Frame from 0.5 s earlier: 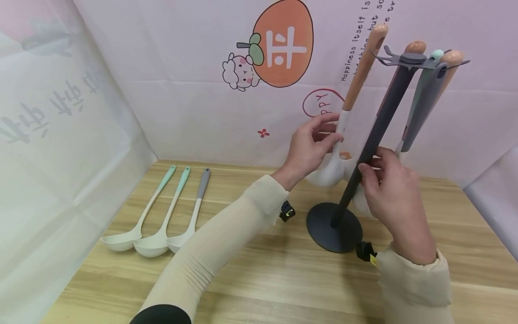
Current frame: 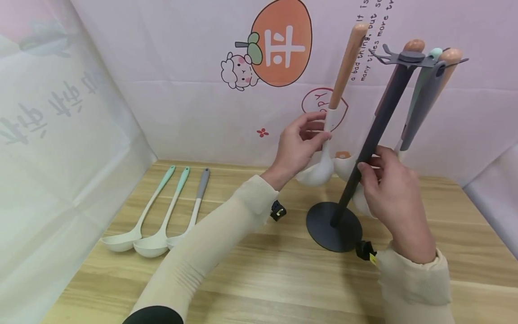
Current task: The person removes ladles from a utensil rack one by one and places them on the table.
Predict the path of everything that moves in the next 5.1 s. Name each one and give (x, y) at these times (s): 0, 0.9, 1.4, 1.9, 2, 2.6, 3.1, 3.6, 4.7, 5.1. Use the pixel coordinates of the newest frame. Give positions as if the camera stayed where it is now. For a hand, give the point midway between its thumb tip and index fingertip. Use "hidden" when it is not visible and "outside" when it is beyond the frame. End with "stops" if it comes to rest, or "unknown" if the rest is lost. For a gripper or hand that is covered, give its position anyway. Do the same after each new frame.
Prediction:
white ladle with wooden handle: (330, 115) (262, 137) (238, 175) (229, 193) (229, 194) (225, 208) stops
left hand: (334, 125) (270, 142) (247, 169) (238, 185) (236, 187) (233, 202) (234, 205) (234, 205) (250, 175) (269, 166)

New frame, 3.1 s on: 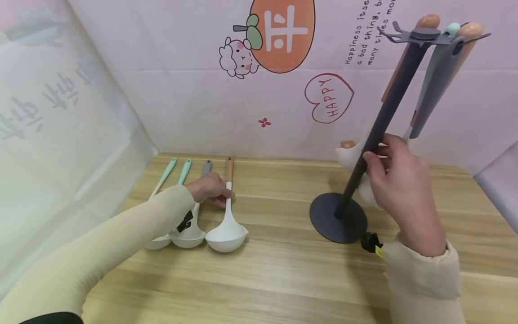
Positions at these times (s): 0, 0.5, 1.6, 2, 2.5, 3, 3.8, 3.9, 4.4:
left hand: (237, 198) (236, 198) (251, 168) (270, 158) (303, 161) (321, 152) (331, 139) (332, 139) (344, 143)
right hand: (376, 145) (376, 145) (373, 147) (370, 146) (369, 149) (364, 150) (359, 151) (360, 151) (368, 150)

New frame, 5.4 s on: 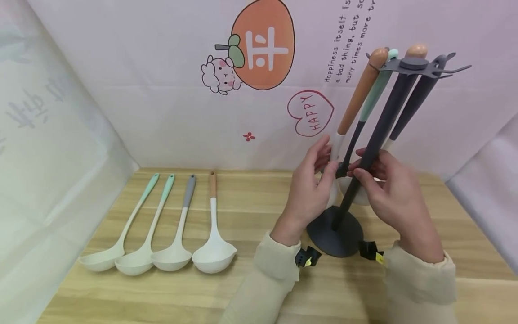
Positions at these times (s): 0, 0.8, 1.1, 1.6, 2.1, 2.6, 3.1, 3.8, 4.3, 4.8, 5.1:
white ladle with wooden handle: (339, 139) (339, 145) (339, 143) (331, 141) (327, 137) (316, 132) (282, 129) (273, 137) (268, 142) (285, 150) (282, 159)
left hand: (338, 151) (343, 157) (343, 158) (332, 158) (330, 154) (320, 148) (291, 141) (281, 146) (274, 147) (290, 151) (288, 159)

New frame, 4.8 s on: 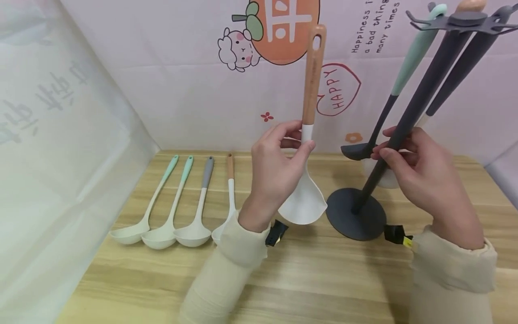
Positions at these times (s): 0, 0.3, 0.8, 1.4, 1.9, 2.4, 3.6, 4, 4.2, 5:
white ladle with wooden handle: (308, 131) (306, 143) (286, 171) (273, 183) (276, 192) (276, 200) (273, 202) (276, 204) (291, 219) (291, 219)
dark ladle with mint handle: (393, 96) (393, 96) (393, 96) (393, 96) (393, 96) (393, 96) (393, 96) (393, 96) (393, 96) (381, 106)
left hand: (313, 132) (309, 141) (293, 156) (278, 169) (276, 178) (274, 187) (274, 189) (274, 189) (279, 174) (389, 117)

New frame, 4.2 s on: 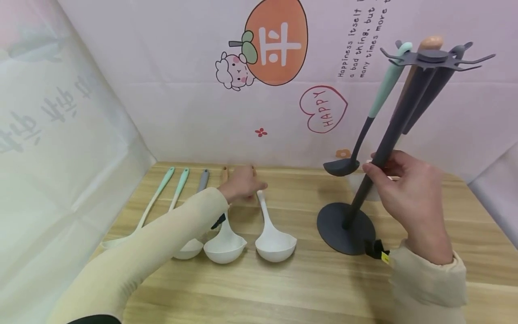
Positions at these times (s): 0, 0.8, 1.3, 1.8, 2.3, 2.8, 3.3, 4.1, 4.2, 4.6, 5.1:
dark ladle with mint handle: (370, 119) (361, 125) (363, 133) (366, 133) (362, 127) (342, 123) (326, 142) (318, 190) (319, 195) (322, 205) (316, 217)
black utensil rack: (388, 144) (391, 146) (389, 145) (388, 145) (389, 145) (395, 144) (416, 144) (421, 141) stops
left hand: (271, 186) (369, 134) (365, 149) (368, 150) (364, 144) (347, 137) (328, 149) (317, 185) (317, 190) (316, 201) (307, 209)
right hand: (374, 163) (377, 164) (377, 162) (377, 162) (377, 162) (384, 158) (404, 157) (410, 154) stops

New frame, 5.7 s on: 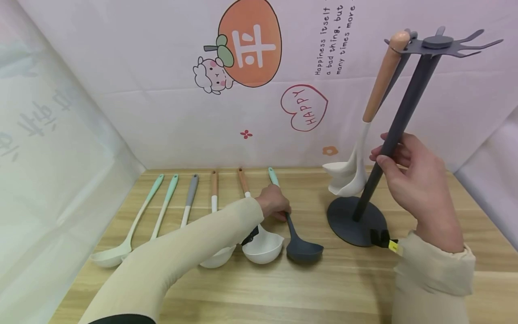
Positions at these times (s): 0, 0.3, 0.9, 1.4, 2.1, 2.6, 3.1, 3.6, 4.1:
dark ladle with mint handle: (288, 215) (286, 215) (281, 216) (282, 226) stops
black utensil rack: (396, 132) (395, 132) (397, 134) (396, 135) (408, 137) (401, 136) (401, 134) (402, 135) (405, 133)
white ladle with wooden handle: (366, 125) (366, 125) (366, 125) (366, 125) (366, 125) (366, 125) (378, 135) (380, 134) (387, 135)
left hand: (291, 209) (288, 203) (289, 212) (293, 196) (371, 146) (382, 138) (387, 127) (393, 125) (398, 129)
right hand: (386, 146) (385, 147) (390, 149) (390, 147) (402, 143) (398, 138) (394, 138) (394, 137) (399, 136)

